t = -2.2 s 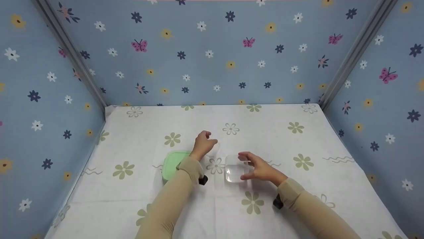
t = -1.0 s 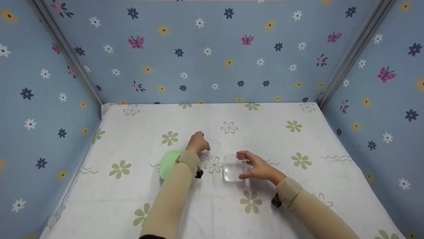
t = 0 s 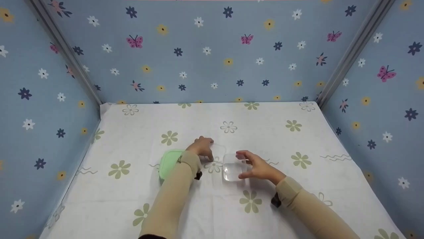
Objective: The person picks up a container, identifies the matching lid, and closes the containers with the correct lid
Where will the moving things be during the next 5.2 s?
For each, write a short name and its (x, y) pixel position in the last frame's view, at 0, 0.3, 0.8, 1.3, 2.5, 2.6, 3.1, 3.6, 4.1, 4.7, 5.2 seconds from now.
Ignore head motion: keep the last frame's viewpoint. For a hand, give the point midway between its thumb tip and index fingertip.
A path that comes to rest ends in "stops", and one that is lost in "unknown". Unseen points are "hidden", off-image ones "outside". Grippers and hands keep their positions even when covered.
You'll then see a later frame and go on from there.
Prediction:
translucent square plastic lid: (214, 152) (214, 153) (214, 152) (215, 148) (213, 144) (213, 144) (214, 145) (215, 144) (221, 143) (229, 144) (232, 146)
left hand: (209, 147) (208, 147) (206, 141) (207, 138) (204, 136) (204, 137) (204, 137) (205, 136) (210, 135) (219, 137) (221, 139)
right hand: (233, 162) (233, 162) (232, 162) (232, 162) (233, 160) (233, 160) (233, 155) (234, 145) (235, 139) stops

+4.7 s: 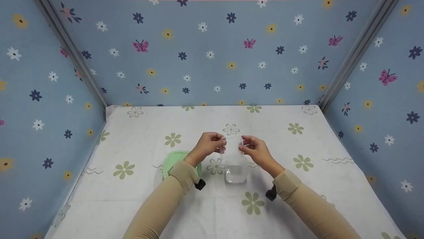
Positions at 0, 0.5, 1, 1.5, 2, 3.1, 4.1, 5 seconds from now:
translucent square plastic lid: (232, 146) (235, 148) (235, 149) (235, 150) (235, 152) (237, 161) stops
left hand: (221, 138) (224, 141) (224, 142) (223, 143) (221, 143) (222, 152) (223, 156) (223, 156)
right hand: (235, 140) (236, 142) (237, 143) (238, 143) (238, 143) (239, 152) (239, 155) (239, 156)

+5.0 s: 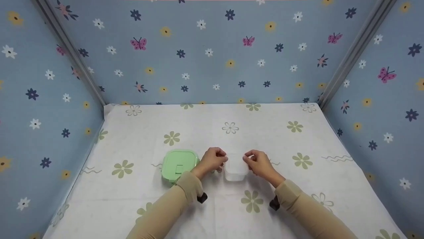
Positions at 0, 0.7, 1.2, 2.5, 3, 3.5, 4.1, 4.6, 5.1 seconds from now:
right hand: (238, 154) (239, 152) (234, 154) (232, 156) (238, 151) (240, 153) (241, 153) (240, 153) (241, 146)

